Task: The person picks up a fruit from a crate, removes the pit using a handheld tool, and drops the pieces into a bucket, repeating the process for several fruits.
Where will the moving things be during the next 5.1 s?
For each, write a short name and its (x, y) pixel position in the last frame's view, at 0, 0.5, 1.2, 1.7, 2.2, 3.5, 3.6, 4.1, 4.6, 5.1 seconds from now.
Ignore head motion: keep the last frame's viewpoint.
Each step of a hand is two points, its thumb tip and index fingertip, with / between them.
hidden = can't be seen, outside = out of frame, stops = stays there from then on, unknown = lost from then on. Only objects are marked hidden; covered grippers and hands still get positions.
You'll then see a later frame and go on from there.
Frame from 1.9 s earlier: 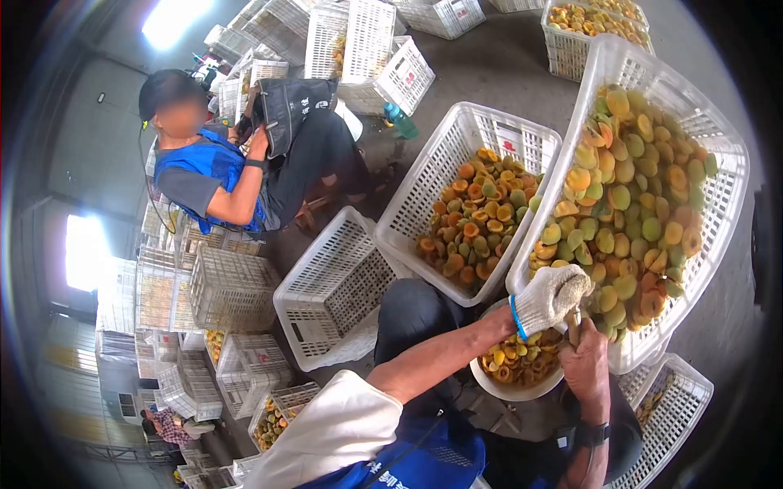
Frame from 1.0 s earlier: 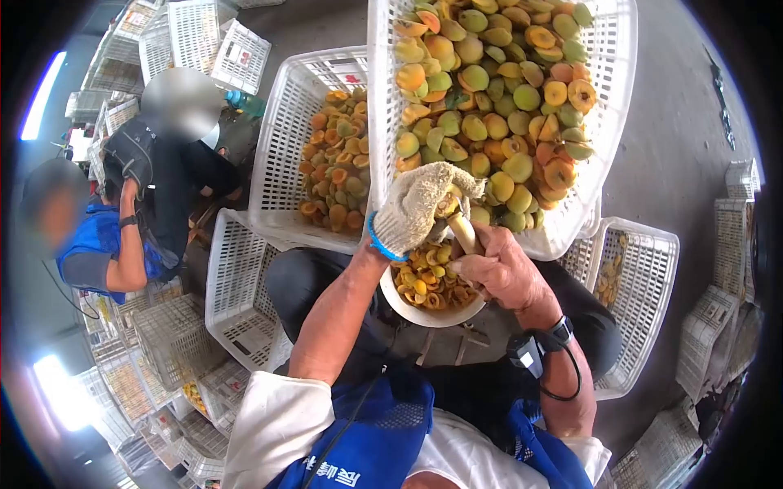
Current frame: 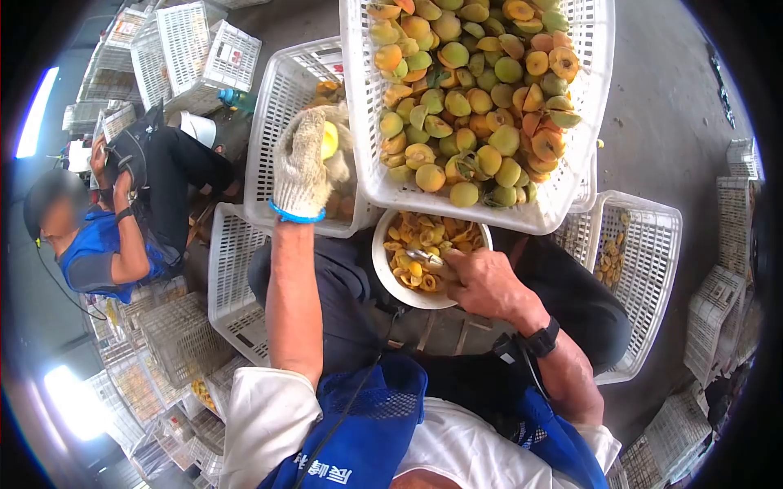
wooden-handled pitting tool: (431, 262) (479, 208) (502, 172) (489, 155) (450, 179) (443, 182) (443, 183) (449, 199) (451, 218) (454, 224)
peach half: hidden hidden (435, 167) (444, 174) (412, 160) (434, 165) (433, 165) (443, 177) (447, 194) (449, 192)
left hand: (311, 115)/(339, 114) (422, 178)/(396, 152) (423, 183)/(422, 136) (416, 142)/(449, 136) (382, 139)/(423, 139) (432, 180)/(421, 156) (436, 181)/(420, 155) (443, 179)/(441, 160) (445, 179)/(460, 179) (438, 178)/(448, 185)
right hand: (452, 285)/(454, 271) (479, 234)/(491, 223) (482, 190)/(485, 196) (461, 171)/(463, 173) (451, 202)/(465, 193) (452, 210)/(457, 203) (451, 213)/(456, 206) (462, 231)/(466, 216) (452, 246)/(462, 233) (456, 245)/(459, 226)

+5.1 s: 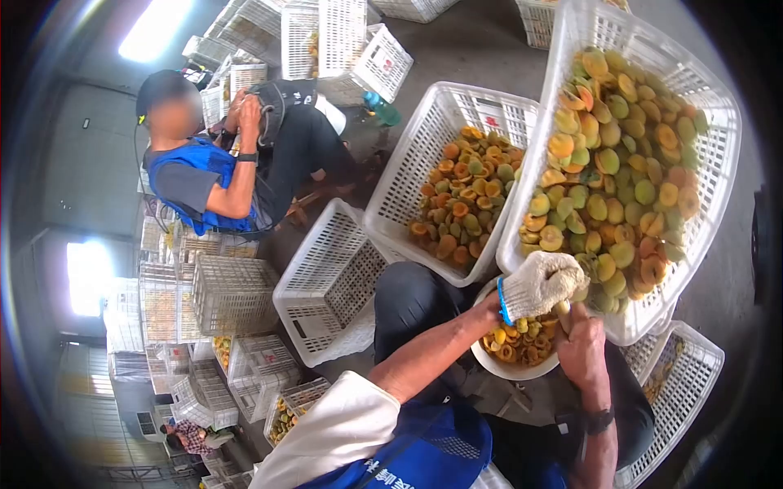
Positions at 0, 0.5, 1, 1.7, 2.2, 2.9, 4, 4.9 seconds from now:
wooden-handled pitting tool: (564, 314) (542, 329) (651, 310) (658, 312) (653, 311) (630, 283) (560, 250) (555, 265)
peach half: (577, 290) (544, 267) hidden hidden hidden hidden hidden hidden
left hand: (575, 275)/(578, 283) (550, 247)/(559, 255) (507, 191)/(494, 175) (568, 265)/(567, 257) (578, 210)/(567, 205) (597, 270)/(602, 250) (535, 207)/(561, 211) (547, 228)/(551, 221)
right hand: (558, 333)/(567, 317) (547, 348)/(557, 343) (627, 315)/(633, 315) (639, 312)/(646, 317) (635, 310)/(641, 307) (604, 287)/(609, 271) (552, 286)/(566, 269) (552, 284)/(561, 278)

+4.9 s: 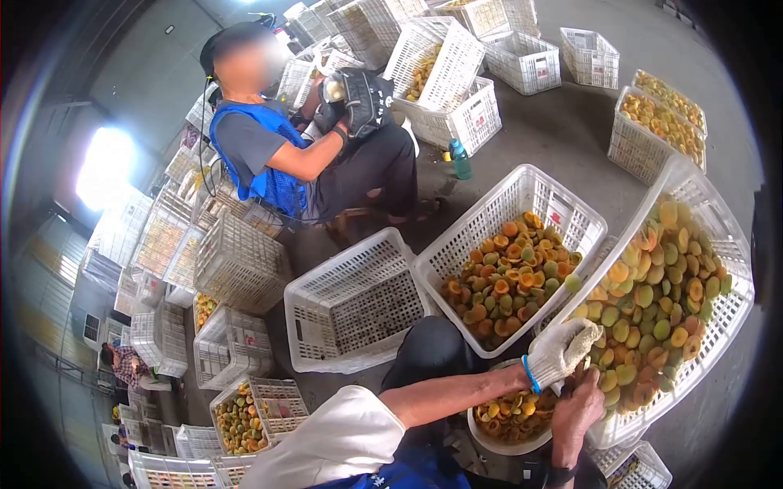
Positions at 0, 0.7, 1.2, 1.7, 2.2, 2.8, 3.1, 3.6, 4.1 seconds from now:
wooden-handled pitting tool: (580, 368) (579, 382) (581, 394) (582, 387) (579, 394) (572, 397) (570, 408) (567, 402) (529, 415)
peach half: hidden hidden hidden (590, 368) (589, 377) hidden hidden hidden (581, 346)
left hand: (590, 338)/(594, 333) (588, 358)/(590, 356) (592, 369)/(596, 365) (599, 345)/(606, 357) (603, 363)/(603, 372) (586, 383)/(598, 375) (598, 383)/(601, 384) (597, 378)/(601, 380) (591, 324)/(598, 331)
right hand: (572, 383)/(581, 380) (566, 402)/(577, 379) (560, 405)/(571, 387) (564, 401)/(574, 402) (562, 410)/(575, 408) (555, 421)/(566, 409) (563, 420)/(575, 414) (549, 419)/(564, 401) (523, 429)/(536, 424)

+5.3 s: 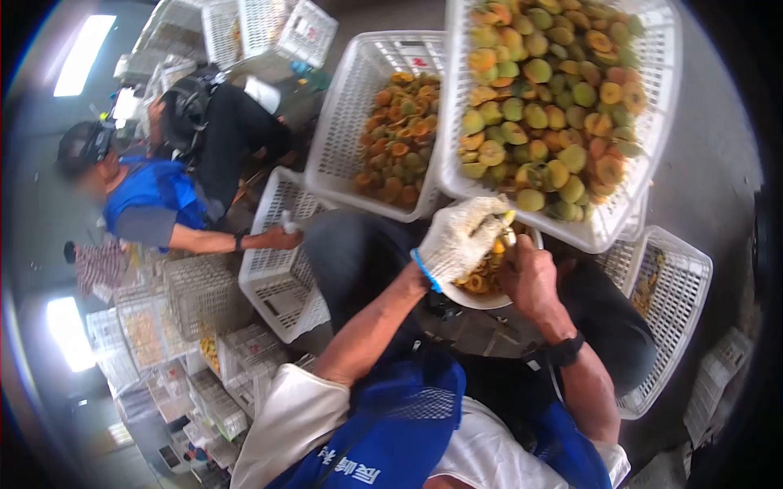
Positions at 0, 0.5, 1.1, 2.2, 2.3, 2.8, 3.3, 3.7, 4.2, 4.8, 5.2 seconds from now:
wooden-handled pitting tool: (510, 242) (518, 228) (559, 204) (559, 175) (544, 184) (536, 189) (526, 202) (527, 208) (532, 214) (520, 233) (497, 248)
peach half: hidden hidden hidden (514, 164) (513, 160) (528, 169) (519, 179) (525, 180) (527, 185) (512, 205) (498, 219)
left hand: (496, 222)/(501, 207) (457, 198)/(462, 182) (495, 156)/(494, 147) (504, 150)/(526, 153) (506, 149)/(528, 146) (518, 163)/(528, 153) (515, 158)/(529, 167) (525, 173)/(531, 168) (529, 180)/(538, 173) (510, 194)/(520, 188) (485, 199)/(502, 196)
right hand: (503, 264)/(514, 254) (507, 246)/(520, 240) (543, 218)/(557, 222) (545, 193)/(560, 195) (538, 206)/(552, 204) (535, 222)/(544, 211) (530, 231)/(540, 220) (525, 230)/(531, 225) (531, 241)/(533, 240) (514, 263)/(515, 259) (496, 273)/(508, 256)

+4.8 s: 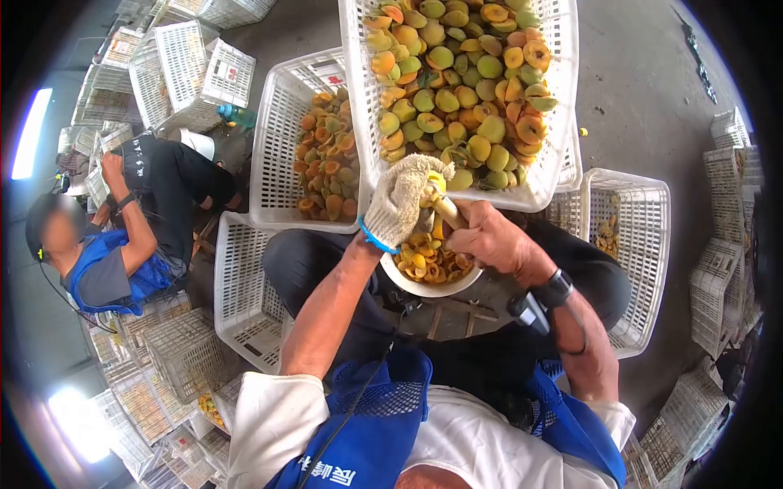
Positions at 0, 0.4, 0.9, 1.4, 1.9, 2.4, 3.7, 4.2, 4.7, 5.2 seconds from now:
wooden-handled pitting tool: (448, 210) (434, 232) (434, 242) (431, 240) (433, 252) (435, 280) (520, 165) (492, 157) (476, 188) (469, 183)
peach half: (433, 187) (426, 205) (425, 221) (427, 221) (426, 229) (375, 226) hidden hidden hidden hidden
peach half: hidden hidden hidden hidden hidden hidden (452, 151) (453, 177) (436, 171) (454, 168)
left hand: (428, 177)/(438, 170) (408, 190)/(425, 182) (417, 207)/(436, 207) (408, 198)/(434, 203) (423, 219)/(437, 212) (361, 210)/(380, 201) (444, 151)/(435, 126) (448, 170)/(461, 167) (430, 156)/(450, 159) (441, 157)/(453, 147)
right hand: (449, 239)/(451, 236) (441, 255)/(447, 236) (444, 263)/(451, 248) (435, 275)/(431, 270) (441, 274)/(446, 264) (437, 296)/(444, 284) (499, 186)/(508, 187) (469, 177)/(475, 169) (468, 206)/(483, 200) (469, 217)/(478, 203)

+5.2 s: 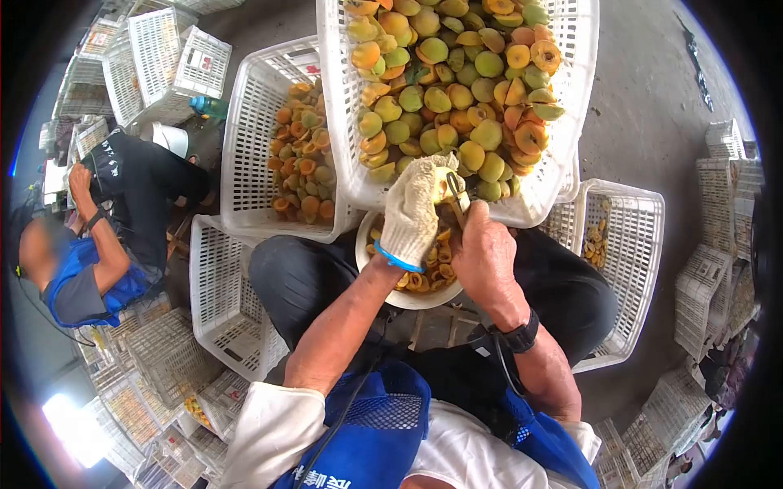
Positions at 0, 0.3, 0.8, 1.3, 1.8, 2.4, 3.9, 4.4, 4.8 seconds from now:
wooden-handled pitting tool: (460, 199) (446, 208) (447, 223) (449, 236) (438, 248) (435, 274) (576, 140) (572, 126) (564, 123)
white crate of green and orange fruit halves: (456, 83) (456, 83) (456, 83) (456, 83) (456, 83) (456, 83) (460, 49) (461, 44) (444, 55)
peach half: (445, 186) (440, 192) (441, 198) (440, 211) (429, 222) (340, 202) hidden hidden hidden
left hand: (431, 174)/(445, 159) (438, 189)/(432, 165) (431, 185)/(448, 179) (446, 232)/(449, 195) (429, 206)/(444, 214) (329, 178)/(350, 167) outside outside outside/(319, 4)
right hand: (458, 238)/(470, 223) (450, 242)/(459, 228) (452, 251)/(456, 233) (452, 268)/(451, 259) (442, 280)/(446, 269) (443, 292)/(448, 282) (562, 147)/(567, 128) (559, 134)/(564, 115) (555, 142)/(554, 131)

